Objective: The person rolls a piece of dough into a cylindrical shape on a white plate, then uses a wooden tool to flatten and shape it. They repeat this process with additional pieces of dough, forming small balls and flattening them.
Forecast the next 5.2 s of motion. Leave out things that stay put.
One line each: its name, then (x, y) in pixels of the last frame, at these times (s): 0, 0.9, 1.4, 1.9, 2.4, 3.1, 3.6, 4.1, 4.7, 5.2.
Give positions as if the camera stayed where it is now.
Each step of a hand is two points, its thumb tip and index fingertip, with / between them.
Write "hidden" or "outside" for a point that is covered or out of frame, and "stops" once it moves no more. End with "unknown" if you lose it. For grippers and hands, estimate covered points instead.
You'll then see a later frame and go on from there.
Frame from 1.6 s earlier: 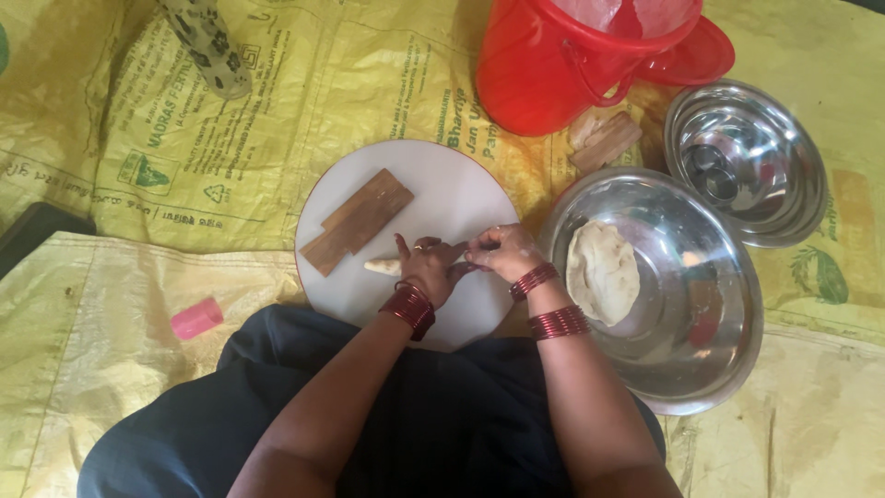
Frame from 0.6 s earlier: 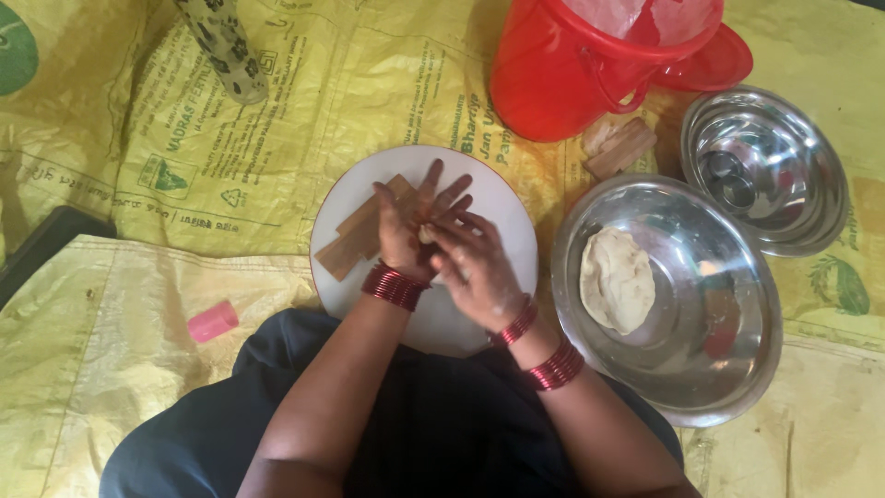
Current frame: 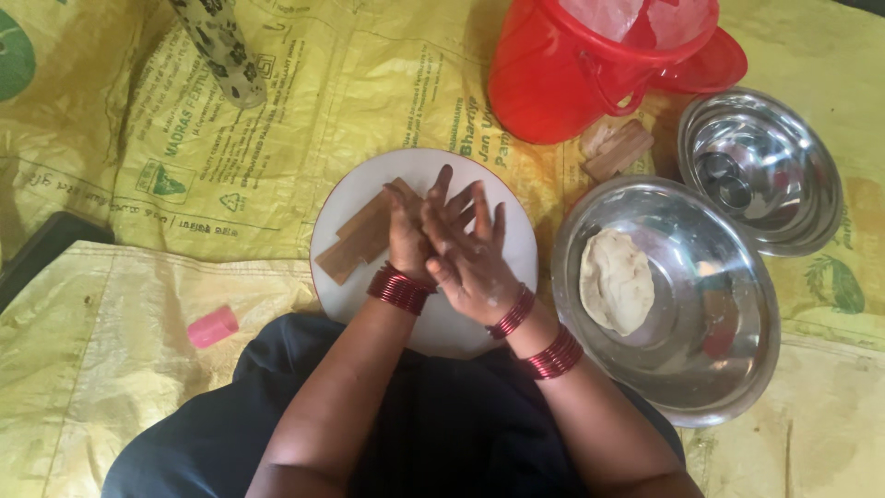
rolled dough log: hidden (443, 279) (443, 279) (450, 278) (449, 269) (450, 271) (473, 261) (463, 266) stops
small dough ball: (427, 235) (421, 234) (473, 234) hidden hidden (471, 231) (523, 214) (434, 225) (417, 222) (402, 220)
left hand: (371, 184)/(445, 165) (350, 190)/(418, 165) (356, 192)/(415, 177) (358, 187)/(419, 179) (461, 241)/(465, 234) (457, 240)/(452, 244) (458, 235)/(461, 223) (381, 187)/(424, 178) (339, 181)/(393, 166) (336, 176)/(398, 162)
right hand: (429, 268)/(427, 210) (435, 266)/(427, 221) (461, 239)/(469, 226) (475, 285)/(478, 270) (464, 245)/(462, 236) (467, 239)/(466, 228) (517, 224)/(519, 208) (437, 233)/(436, 217) (402, 274)/(404, 206) (403, 252)/(415, 188)

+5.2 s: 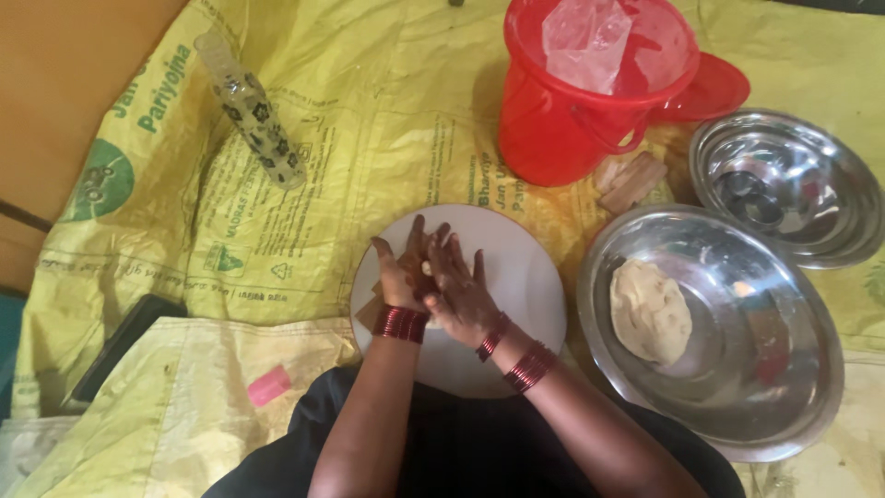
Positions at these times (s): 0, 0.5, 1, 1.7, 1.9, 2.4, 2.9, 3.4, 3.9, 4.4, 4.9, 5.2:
small dough ball: (427, 268) (437, 266) (447, 264) hidden hidden hidden (494, 283) stops
left hand: (367, 237)/(422, 216) (369, 236)/(424, 212) (364, 237)/(421, 214) (454, 261)/(459, 256) (453, 261)/(457, 258) (455, 268)/(458, 269) (414, 239)/(424, 240) (426, 250)/(436, 236) (387, 234)/(450, 224) (382, 231)/(439, 216) (356, 231)/(415, 208) (367, 227)/(422, 208)
right hand: (425, 300)/(436, 239) (426, 298)/(413, 264) (449, 270)/(448, 252) (458, 271)/(463, 262) (458, 272)/(461, 264) (461, 277)/(459, 270) (466, 281)/(462, 275) (470, 292)/(470, 278) (427, 304)/(432, 256) (429, 317)/(425, 254) (426, 321)/(422, 260) (428, 317)/(417, 261)

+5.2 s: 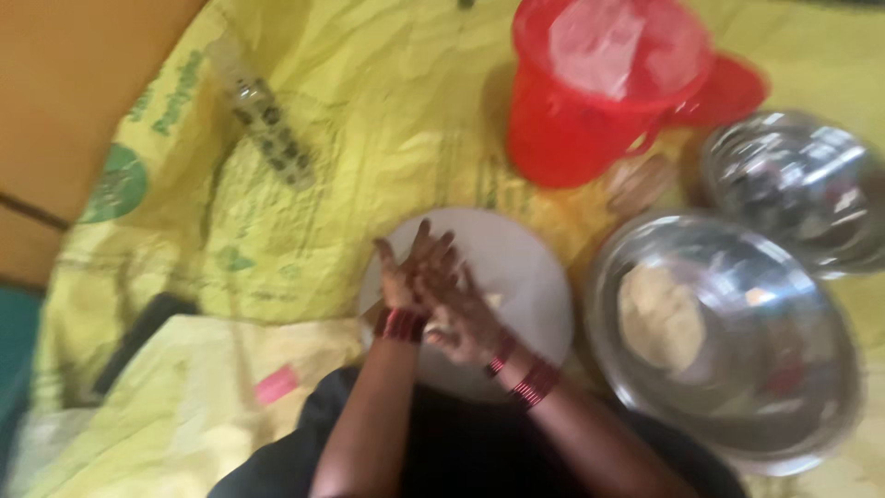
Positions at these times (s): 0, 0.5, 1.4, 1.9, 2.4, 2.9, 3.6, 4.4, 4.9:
small dough ball: hidden (420, 274) (455, 276) (472, 277) (465, 279) (458, 284) (429, 255) hidden hidden
left hand: (369, 242)/(426, 225) (363, 241)/(420, 225) (457, 293)/(466, 274) (465, 282)/(465, 276) (459, 278)/(464, 284) (455, 283)/(461, 288) (384, 240)/(433, 234) (371, 254)/(432, 230) (372, 249)/(431, 227)
right hand: (423, 337)/(416, 279) (429, 307)/(429, 263) (499, 279)/(499, 266) (473, 290)/(473, 267) (469, 286)/(465, 271) (468, 287)/(469, 281) (458, 255)/(469, 233) (418, 330)/(414, 272) (415, 336)/(413, 275)

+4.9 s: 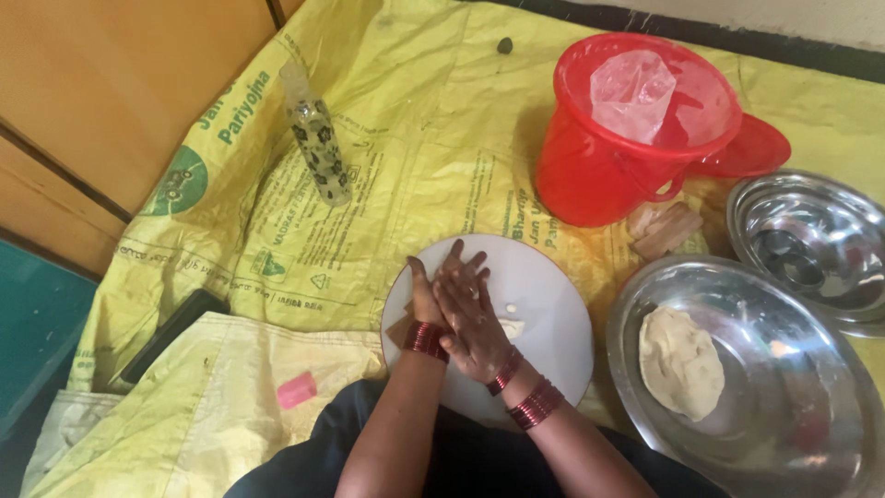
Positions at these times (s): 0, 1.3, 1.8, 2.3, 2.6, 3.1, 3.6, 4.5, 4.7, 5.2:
rolled dough log: (509, 329) (509, 329) (509, 329) (509, 329) (505, 317) (514, 301) (498, 311) stops
small dough ball: (510, 308) (510, 308) (506, 291) (503, 277) stops
small dough ball: hidden hidden hidden hidden hidden hidden hidden (512, 309) (514, 312) (524, 294)
left hand: (403, 255)/(459, 239) (411, 257)/(457, 253) (422, 263)/(455, 266) (431, 268)/(459, 271) (510, 329)/(497, 296) (492, 311)/(492, 298) (505, 316)/(506, 293) (499, 309)/(500, 304) (500, 309)/(499, 305) (496, 303)/(492, 276)
right hand: (446, 338)/(444, 281) (517, 294)/(515, 280) (506, 285)/(507, 279) (516, 284)/(516, 279) (517, 331)/(512, 303) (512, 306)/(507, 296) (509, 309)/(508, 300) (515, 311)/(511, 303) (521, 312)/(516, 305) (530, 297)/(525, 286)

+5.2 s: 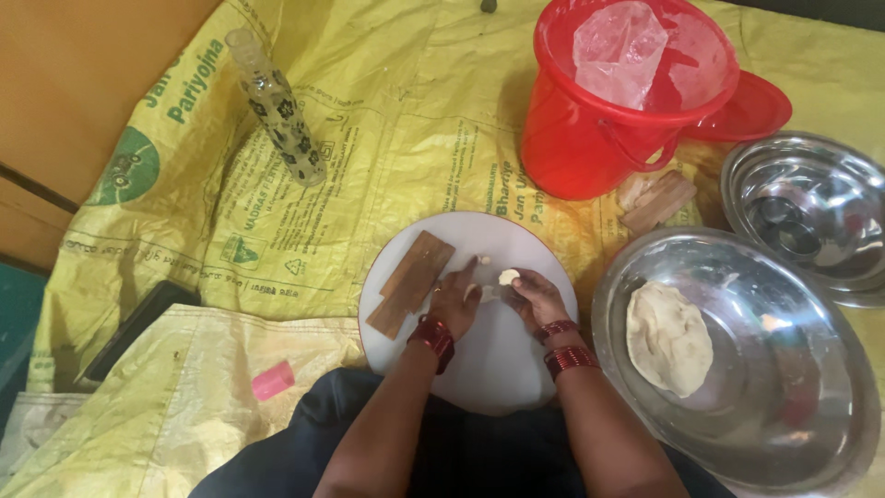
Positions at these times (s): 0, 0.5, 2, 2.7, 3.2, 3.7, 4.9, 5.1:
rolled dough log: (477, 295) (452, 322) stops
small dough ball: (509, 277) (412, 279) (429, 270) (432, 270) hidden hidden (453, 277) (464, 267)
left hand: (479, 287)/(475, 259) (352, 252)/(408, 219) (373, 239)/(429, 217) (388, 235)/(442, 218) (384, 239)/(440, 222) (377, 241)/(435, 221) (417, 227)/(460, 230) (441, 247)/(464, 252)
right hand: (515, 279)/(510, 267) (421, 307)/(417, 280) (417, 320)/(440, 253) (418, 315)/(437, 248) (414, 319)/(433, 250) (418, 328)/(424, 269) (451, 287)/(452, 263) (467, 274)/(470, 261)

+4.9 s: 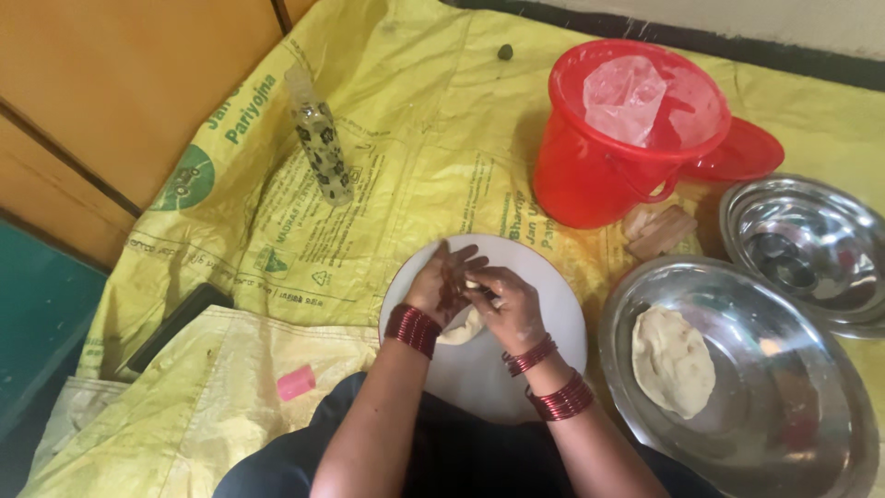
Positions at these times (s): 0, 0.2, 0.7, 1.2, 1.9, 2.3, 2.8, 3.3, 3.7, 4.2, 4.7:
small dough ball: (472, 284) (481, 277) (486, 269) (470, 278) hidden hidden (455, 279) (449, 283) (444, 286) (438, 291) (475, 280)
left hand: (441, 237)/(478, 244) (461, 257)/(480, 264) (452, 264)/(465, 262) (478, 280)/(480, 277) (464, 275)/(466, 272) (458, 272)/(465, 267) (427, 253)/(470, 266) (403, 248)/(457, 246) (403, 247)/(459, 242) (397, 247)/(450, 241) (469, 276)/(478, 277)
right hand: (469, 292)/(471, 270) (483, 283)/(486, 272) (491, 279)/(491, 268) (481, 288)/(479, 275) (497, 281)/(496, 277) (490, 310)/(488, 305) (497, 288)/(501, 295) (442, 304)/(439, 285) (437, 323)/(433, 277) (446, 309)/(443, 285) (477, 287)/(479, 274)

